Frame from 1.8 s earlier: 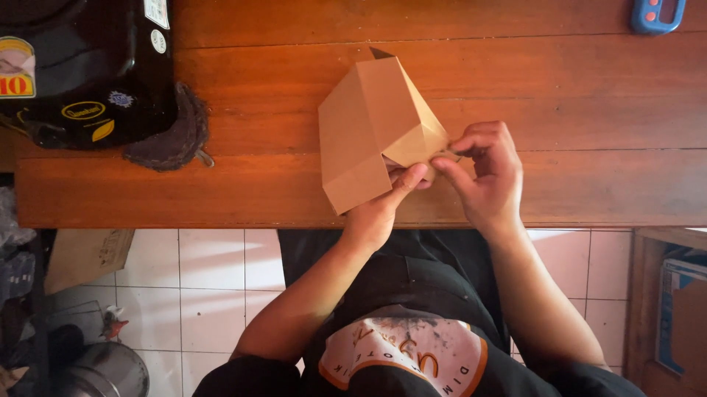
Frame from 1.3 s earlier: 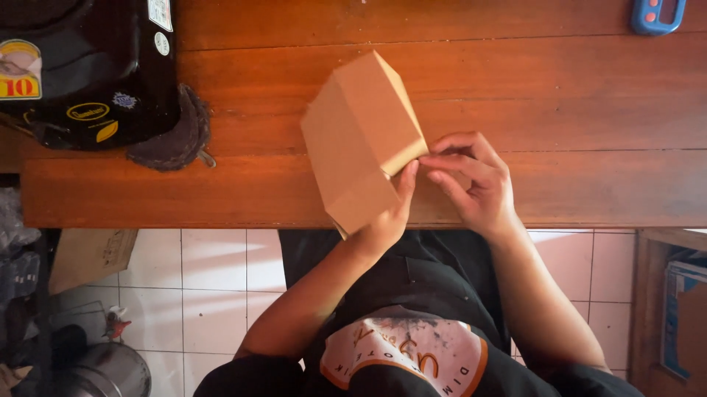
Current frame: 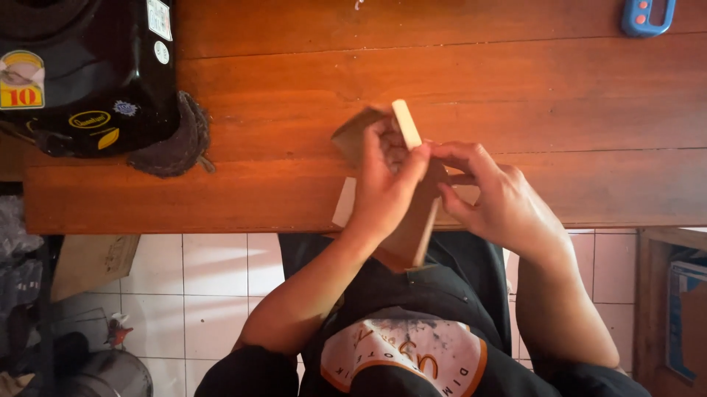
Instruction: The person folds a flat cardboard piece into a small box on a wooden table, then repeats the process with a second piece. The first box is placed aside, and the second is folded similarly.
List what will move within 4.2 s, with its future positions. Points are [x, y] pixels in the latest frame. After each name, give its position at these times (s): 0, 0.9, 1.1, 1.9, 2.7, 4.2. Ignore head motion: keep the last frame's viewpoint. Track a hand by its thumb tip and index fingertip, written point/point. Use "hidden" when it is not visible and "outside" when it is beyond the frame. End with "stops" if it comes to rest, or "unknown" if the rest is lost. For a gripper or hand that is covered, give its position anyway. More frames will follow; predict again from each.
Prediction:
brown cardboard box: [407, 182] [422, 204] [422, 200] [429, 202] [425, 203] [409, 199]
left hand: [423, 147]/[404, 126] [442, 180]/[432, 176] [424, 176]/[426, 173] [439, 185]/[433, 198] [448, 195]/[445, 187] [450, 211]/[430, 220]
right hand: [444, 191]/[435, 151] [433, 198]/[460, 174] [442, 211]/[447, 179] [451, 182]/[464, 175] [461, 180]/[463, 174] [470, 147]/[466, 128]

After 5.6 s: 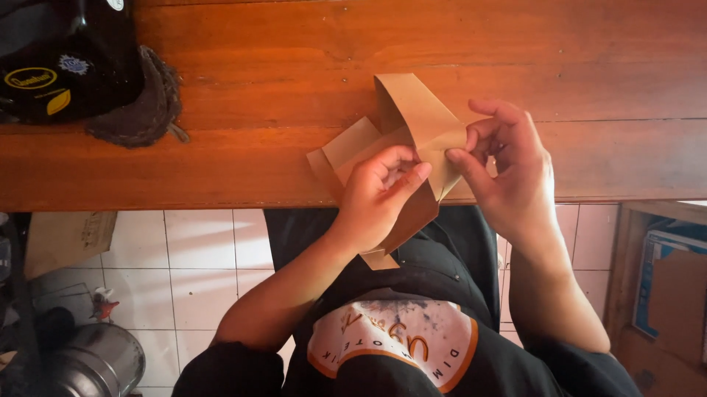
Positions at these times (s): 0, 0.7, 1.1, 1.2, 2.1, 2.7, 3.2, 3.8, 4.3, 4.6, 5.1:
brown cardboard box: [407, 160] [398, 157] [368, 158] [364, 157] [389, 108] [409, 84] [391, 132] [382, 136] [372, 142] [361, 118] [397, 112]
left hand: [426, 166]/[427, 171] [424, 175]/[418, 151] [424, 174]/[429, 168] [417, 175]/[423, 172] [323, 117]/[317, 97] [445, 155]/[418, 117] [441, 144]/[438, 140] [434, 152]/[424, 141] [439, 158]/[431, 147] [414, 156]/[413, 144] [424, 169]/[426, 123]
right hand: [453, 152]/[472, 108] [458, 148]/[465, 140] [430, 163]/[439, 145] [429, 170]/[439, 155] [433, 139]/[446, 92] [433, 122]/[458, 104] [447, 134]/[457, 133] [428, 141]/[438, 135] [442, 145]/[443, 141] [424, 165]/[428, 150] [458, 127]/[474, 118]

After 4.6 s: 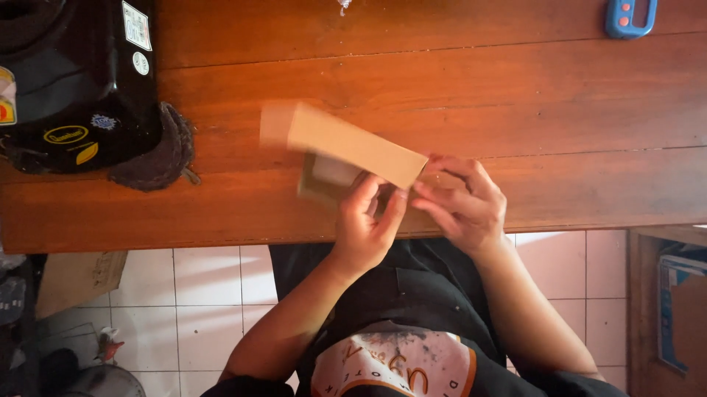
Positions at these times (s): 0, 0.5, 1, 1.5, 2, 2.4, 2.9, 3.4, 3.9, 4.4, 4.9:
brown cardboard box: [353, 160] [387, 152] [427, 176] [432, 177] [423, 170] [428, 172] [425, 177] [419, 177] [423, 188] [427, 190] [400, 182]
left hand: [403, 192]/[402, 181] [413, 203]/[413, 162] [361, 184]/[368, 149] [365, 181]/[382, 157] [389, 184]/[385, 174] [396, 196]/[397, 181] [394, 187]/[388, 182] [400, 193]/[389, 189] [400, 187]/[384, 158] [382, 176]/[367, 130] [356, 135]/[350, 155]
right hand: [413, 199]/[415, 186] [445, 162]/[458, 154] [501, 129]/[505, 140] [398, 191]/[398, 204] [399, 184]/[408, 183] [400, 188]/[408, 186] [400, 194]/[409, 191] [401, 185]/[411, 183] [409, 182]/[407, 184] [403, 186]/[396, 188] [451, 149]/[448, 121]

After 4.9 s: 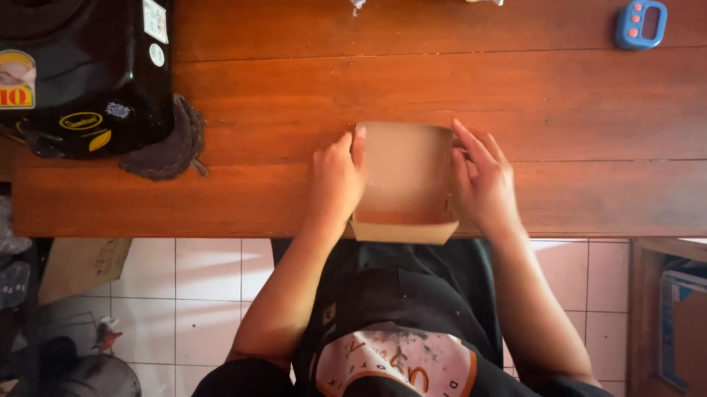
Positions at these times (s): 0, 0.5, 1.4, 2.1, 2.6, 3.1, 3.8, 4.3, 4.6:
brown cardboard box: [405, 182] [397, 179] [402, 184] [398, 178] [403, 154] [419, 160] [378, 83] [286, 64] [273, 56]
left hand: [365, 133]/[357, 153] [351, 142]/[359, 114] [364, 149]/[371, 115] [375, 147]/[358, 126] [362, 131]/[350, 110] [376, 171]/[374, 157] [327, 122]/[308, 88] [247, 103]/[220, 73] [278, 65]/[255, 35]
right hand: [458, 152]/[456, 123] [446, 146]/[445, 120] [433, 148]/[432, 115] [420, 146]/[407, 115] [443, 140]/[450, 129] [468, 164]/[462, 163] [420, 82]/[423, 75] outside outside

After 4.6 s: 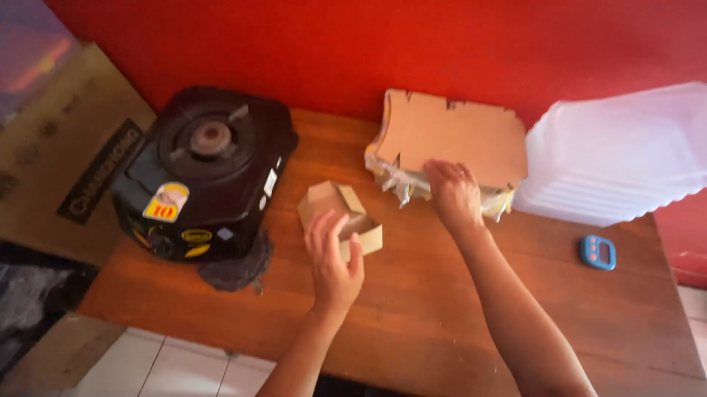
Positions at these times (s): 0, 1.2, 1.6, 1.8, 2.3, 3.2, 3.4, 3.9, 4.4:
flat die-cut cardboard sheet: [451, 135] [469, 296] [472, 302] [470, 299] [466, 293] [459, 296] stops
left hand: [355, 235]/[348, 217] [414, 325]/[418, 320] [413, 335]/[411, 330] [421, 331]/[405, 319] [420, 327]/[397, 290] [415, 330]/[395, 283] [416, 330]/[396, 282] [437, 336]/[430, 267] [394, 279]/[400, 246]
right hand: [431, 177]/[423, 167] [448, 336]/[445, 341] [443, 342]/[441, 334] [441, 331]/[446, 317] [449, 332]/[464, 296] [434, 263]/[435, 244] [445, 260]/[419, 255] [445, 286]/[438, 262] [420, 286]/[417, 275]

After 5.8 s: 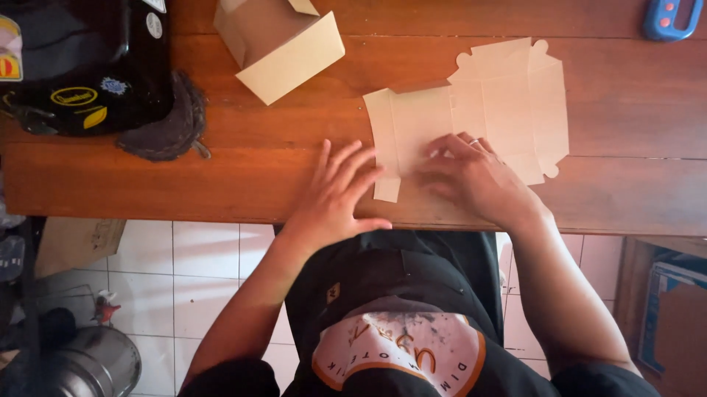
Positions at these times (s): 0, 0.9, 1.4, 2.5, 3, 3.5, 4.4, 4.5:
flat die-cut cardboard sheet: [470, 119] [480, 136] [479, 135] [456, 146] [453, 144] [450, 147] [441, 153] [441, 152]
left hand: [394, 229]/[384, 169] [396, 184]/[373, 174] [391, 177]/[347, 135] [411, 187]/[406, 181] [432, 200]/[434, 182] [429, 202]/[435, 181] [424, 184]/[440, 170] [420, 184]/[438, 171]
right hand: [428, 194]/[423, 173] [410, 185]/[415, 173] [426, 189]/[421, 176] [435, 189]/[437, 186] [445, 184]/[456, 156] [447, 181]/[459, 147] [454, 121]/[453, 82] [449, 124]/[456, 85]

